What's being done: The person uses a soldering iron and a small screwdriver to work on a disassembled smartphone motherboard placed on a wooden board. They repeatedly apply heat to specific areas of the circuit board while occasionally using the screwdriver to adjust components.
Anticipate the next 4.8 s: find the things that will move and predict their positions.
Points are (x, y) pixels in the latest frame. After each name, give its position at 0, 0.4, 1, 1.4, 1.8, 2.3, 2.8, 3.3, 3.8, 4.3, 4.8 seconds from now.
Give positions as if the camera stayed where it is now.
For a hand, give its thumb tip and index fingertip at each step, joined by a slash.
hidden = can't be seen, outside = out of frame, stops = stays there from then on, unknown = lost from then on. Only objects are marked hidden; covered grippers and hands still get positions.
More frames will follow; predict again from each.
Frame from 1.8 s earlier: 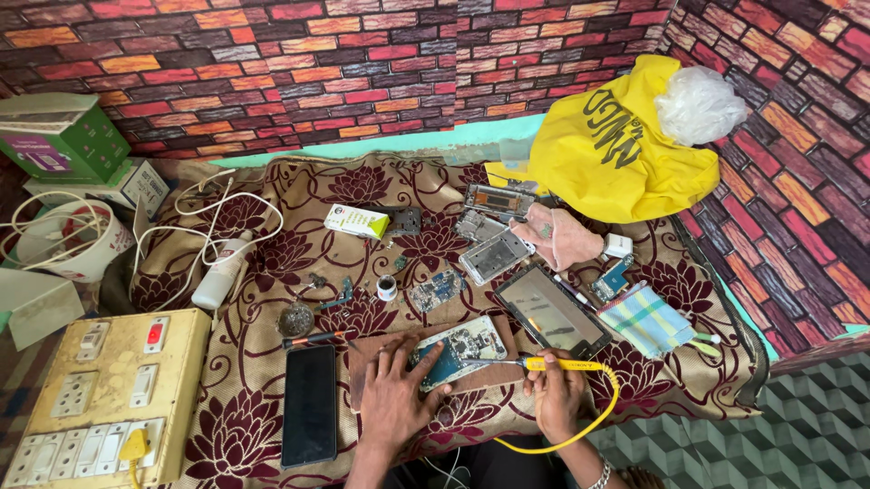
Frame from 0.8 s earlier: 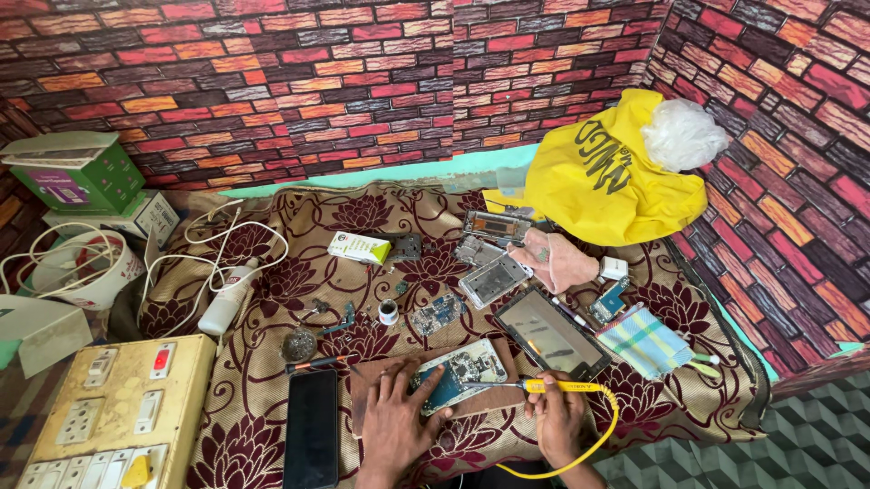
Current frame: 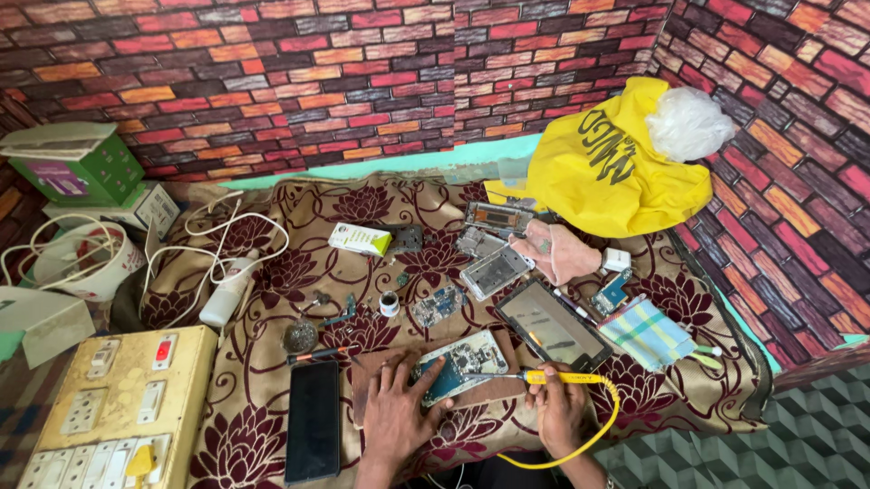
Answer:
yellow soldering iron: (534, 376) (539, 377) (538, 376) (537, 376) (536, 377) (536, 376) (536, 376) (536, 377) (527, 381) (545, 365) (566, 361)
left hand: (453, 401)/(440, 356) (453, 397)/(443, 353) (454, 397)/(442, 353) (452, 398)/(440, 354) (453, 398)/(439, 354) (452, 398)/(440, 354) (451, 394)/(429, 351) (498, 460)/(497, 431) (496, 449)/(503, 434) (456, 451)/(482, 450) outside
right hand: (550, 370)/(541, 369) (555, 370)/(546, 368) (553, 369)/(545, 368) (552, 370)/(544, 369) (551, 370)/(543, 370) (551, 370)/(543, 369) (550, 369)/(541, 370) (551, 370)/(542, 371) (541, 375)/(531, 375) (563, 359)/(550, 364) (582, 355)/(573, 354)

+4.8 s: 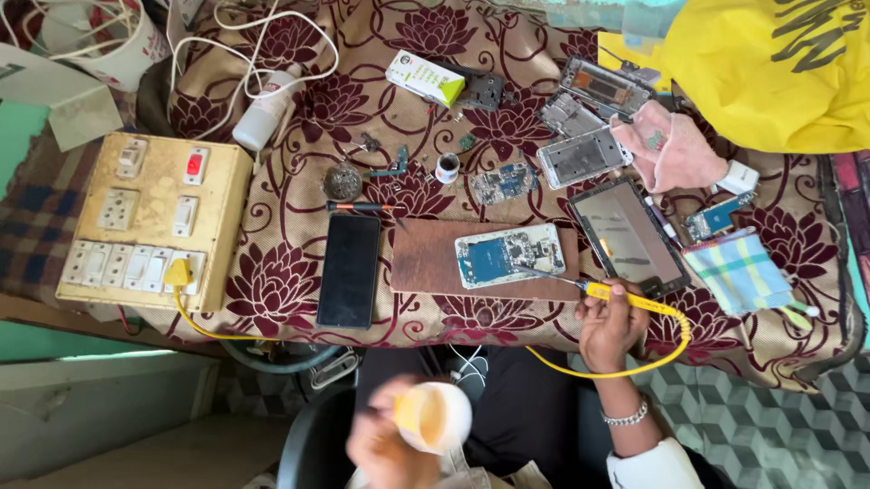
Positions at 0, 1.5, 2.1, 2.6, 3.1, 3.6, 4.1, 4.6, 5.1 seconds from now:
yellow soldering iron: (598, 291) (583, 318) (577, 322) (580, 322) (583, 324) (581, 322) (579, 323) (578, 324) (586, 320)
opened white smartphone with exposed motherboard: (510, 255) (497, 291) stops
left hand: (371, 405)/(405, 395) (501, 323)/(487, 290) (502, 325)/(491, 293) (500, 326)/(490, 297) (500, 325)/(489, 298) (499, 323)/(489, 297) (495, 318)/(477, 281) stops
right hand: (618, 286)/(608, 284) (608, 316)/(588, 312) (599, 319)/(584, 315) (604, 320)/(588, 314) (616, 324)/(591, 315) (612, 324)/(590, 314) (602, 321)/(587, 316) (597, 320)/(588, 317) (608, 316)/(591, 314)

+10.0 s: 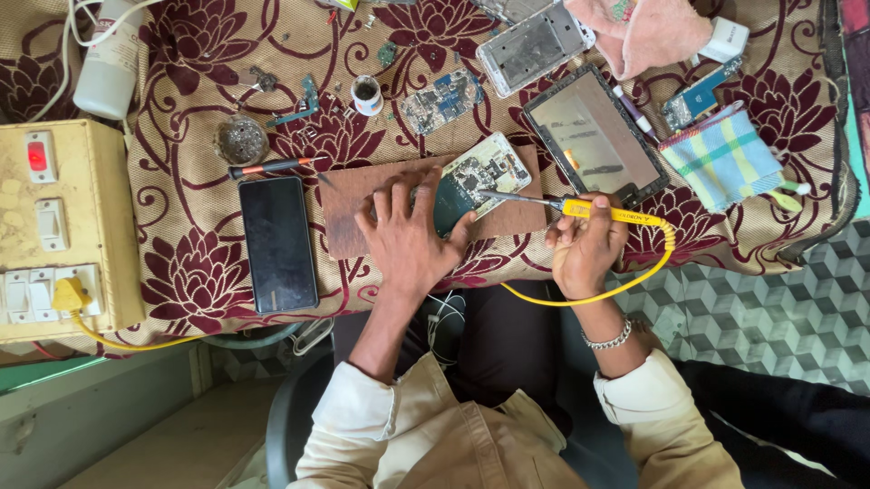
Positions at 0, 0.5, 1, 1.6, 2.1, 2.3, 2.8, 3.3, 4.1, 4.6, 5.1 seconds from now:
left hand: (474, 215)/(429, 168) (474, 215)/(432, 168) (475, 211)/(430, 161) (441, 199)/(437, 188) (449, 201)/(439, 179) (451, 202)/(440, 179) (486, 228)/(471, 211) (480, 218)/(459, 193) (469, 224)/(469, 201) (472, 226)/(474, 205) (472, 222)/(466, 218)

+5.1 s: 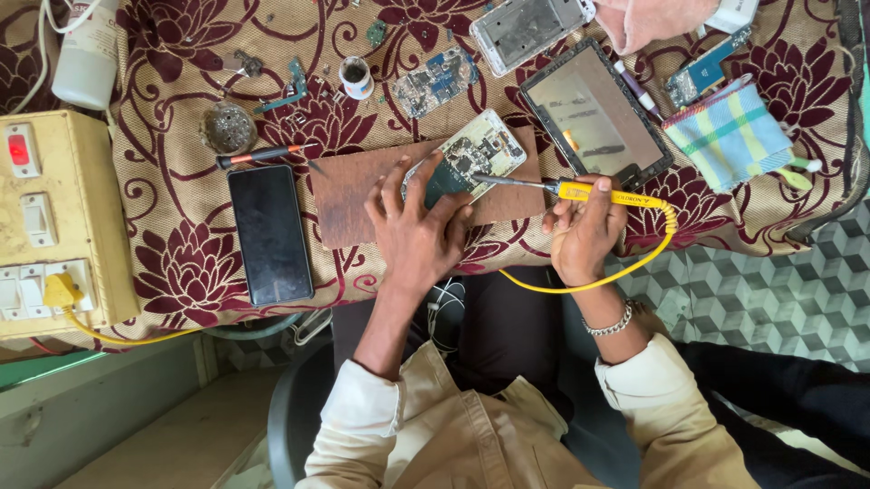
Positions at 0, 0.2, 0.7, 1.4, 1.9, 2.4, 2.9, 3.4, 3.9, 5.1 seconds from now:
left hand: (469, 207)/(462, 203) (468, 207)/(463, 202) (428, 222)/(430, 220) (461, 209)/(459, 167) (464, 217)/(463, 208) (463, 213)/(456, 204) (471, 217)/(447, 204) (493, 268)/(429, 202) (459, 268)/(439, 267) (384, 256)/(355, 235)

